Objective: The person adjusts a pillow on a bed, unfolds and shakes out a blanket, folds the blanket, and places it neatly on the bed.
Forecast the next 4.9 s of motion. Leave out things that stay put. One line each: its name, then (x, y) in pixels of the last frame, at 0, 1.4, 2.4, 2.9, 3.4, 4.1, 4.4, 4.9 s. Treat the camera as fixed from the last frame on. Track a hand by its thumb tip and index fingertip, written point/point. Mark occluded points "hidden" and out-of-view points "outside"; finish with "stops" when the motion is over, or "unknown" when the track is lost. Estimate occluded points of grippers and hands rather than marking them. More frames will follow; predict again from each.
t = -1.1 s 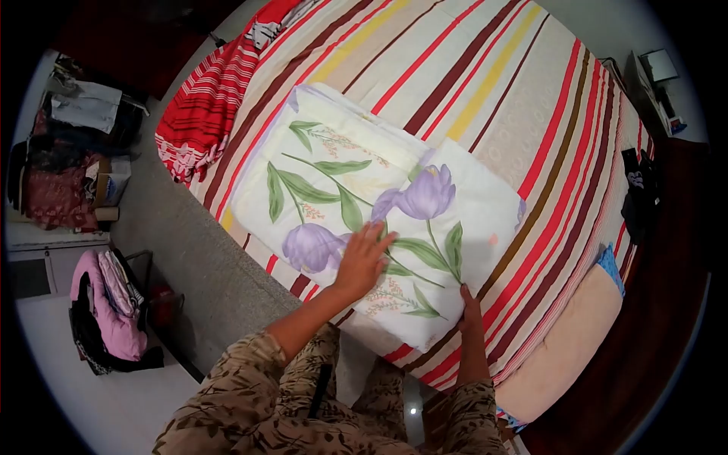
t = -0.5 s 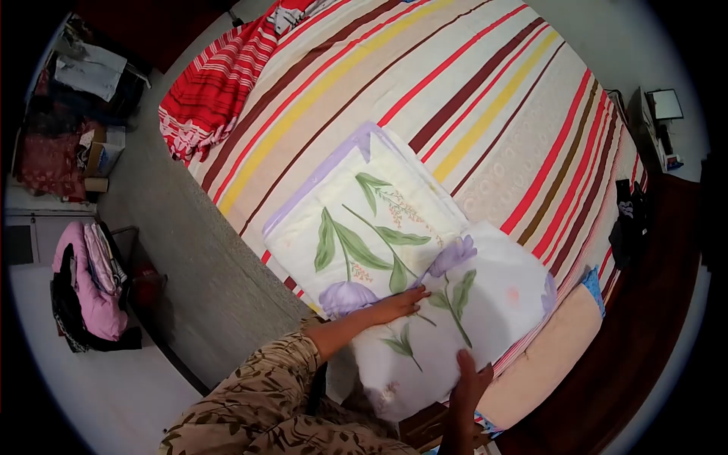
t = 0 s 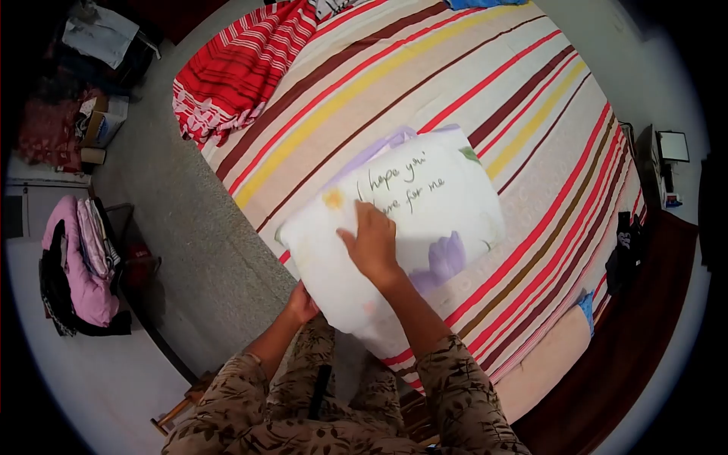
white floral blanket: (392, 233) (365, 218) (367, 205) (389, 212) (394, 231) (452, 306) (530, 414) (584, 408)
left hand: (309, 270)/(328, 269) (287, 249)/(286, 239) (299, 214)/(287, 193) (326, 210)/(317, 205) (326, 217)/(319, 215) (363, 288)/(370, 294) (517, 410)/(507, 397) (569, 422)/(565, 413)
right hand: (345, 234)/(361, 208) (424, 144)/(434, 141) (383, 173)/(396, 137) (425, 200)/(446, 173) (432, 279)/(455, 277) (466, 366)/(458, 350) (558, 427)/(559, 415) (576, 444)/(572, 438)

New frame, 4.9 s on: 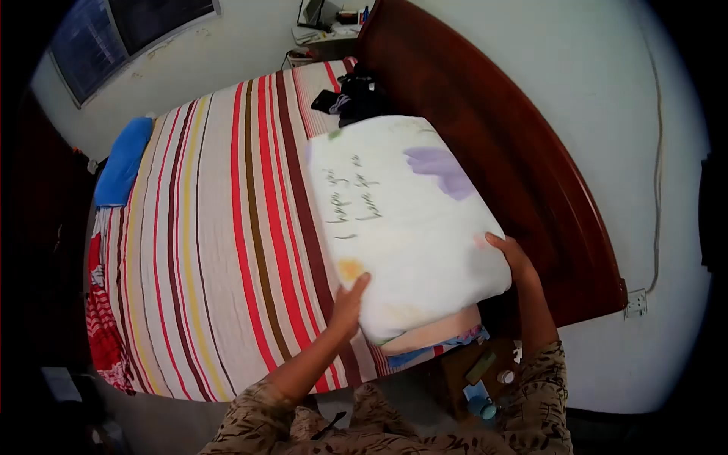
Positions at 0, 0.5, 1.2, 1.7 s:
white floral blanket: (407, 225) (411, 252) (410, 243) (410, 243)
left hand: (365, 276)/(367, 272) (392, 298)/(383, 298) (364, 311)/(355, 298) (310, 325)/(303, 319)
right hand: (488, 237)/(478, 242) (454, 282)/(462, 264) (400, 273)/(416, 243) (400, 275)/(413, 244)

